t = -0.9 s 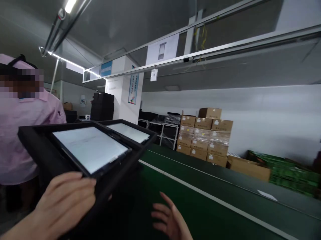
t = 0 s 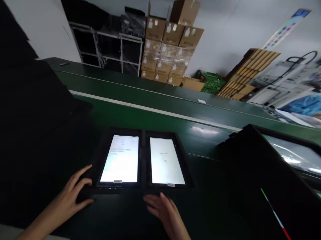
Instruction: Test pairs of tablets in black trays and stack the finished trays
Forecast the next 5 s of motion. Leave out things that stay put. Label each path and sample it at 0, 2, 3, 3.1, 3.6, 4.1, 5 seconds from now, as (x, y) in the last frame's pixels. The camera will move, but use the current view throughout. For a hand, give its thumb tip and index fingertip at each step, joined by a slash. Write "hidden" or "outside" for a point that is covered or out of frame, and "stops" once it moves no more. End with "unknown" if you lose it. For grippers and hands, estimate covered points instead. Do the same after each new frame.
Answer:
left hand: (88, 193)/(89, 185) (111, 151)/(109, 146) (120, 157)/(111, 142) (119, 158)/(111, 143) (118, 154)/(112, 144) (114, 166)/(115, 147) (111, 168)/(113, 147)
right hand: (160, 192)/(152, 195) (177, 169)/(170, 167) (181, 172)/(174, 167) (177, 176)/(170, 173) (175, 179)/(170, 183) (174, 174)/(168, 171) (163, 146)/(161, 139)

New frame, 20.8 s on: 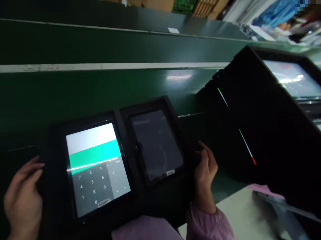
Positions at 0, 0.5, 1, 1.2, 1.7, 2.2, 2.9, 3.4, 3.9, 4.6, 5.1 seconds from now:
left hand: (43, 170)/(44, 171) (50, 156)/(53, 156) (55, 164)/(61, 162) (56, 165)/(63, 163) (77, 167)/(71, 152) (86, 168)/(72, 150) (69, 165)/(69, 150) (68, 162)/(70, 148) (80, 143)/(66, 130) (80, 140)/(66, 128) (78, 140)/(65, 128)
right hand: (204, 150)/(198, 144) (183, 151)/(183, 143) (116, 156)/(112, 154) (120, 154)/(116, 152) (113, 163)/(107, 162) (115, 163)/(108, 163) (118, 156)/(113, 153) (155, 137)/(151, 132) (162, 137)/(155, 133) (163, 136)/(156, 133) (160, 138)/(153, 137)

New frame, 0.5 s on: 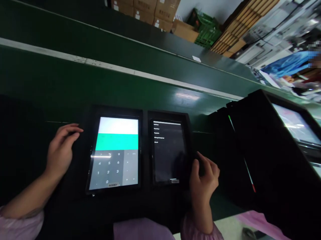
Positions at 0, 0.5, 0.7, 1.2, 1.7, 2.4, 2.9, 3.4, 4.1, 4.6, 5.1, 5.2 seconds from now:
left hand: (80, 132)/(81, 133) (81, 140)/(85, 140) (82, 141)/(86, 142) (97, 148)/(94, 134) (104, 152)/(95, 132) (92, 145)/(93, 132) (92, 142)/(94, 131) (105, 128)/(95, 113) (105, 125)/(95, 112) (103, 125)/(94, 112) (103, 128)/(97, 113) (103, 128)/(97, 114)
right hand: (194, 159)/(194, 153) (135, 148)/(130, 146) (138, 147)/(133, 145) (131, 153)/(124, 151) (134, 153)/(126, 152) (136, 149)/(131, 145) (172, 140)/(166, 136) (179, 142)/(171, 137) (179, 141)/(171, 137) (176, 142)/(168, 140) (173, 144)/(166, 142) (173, 144)/(166, 142)

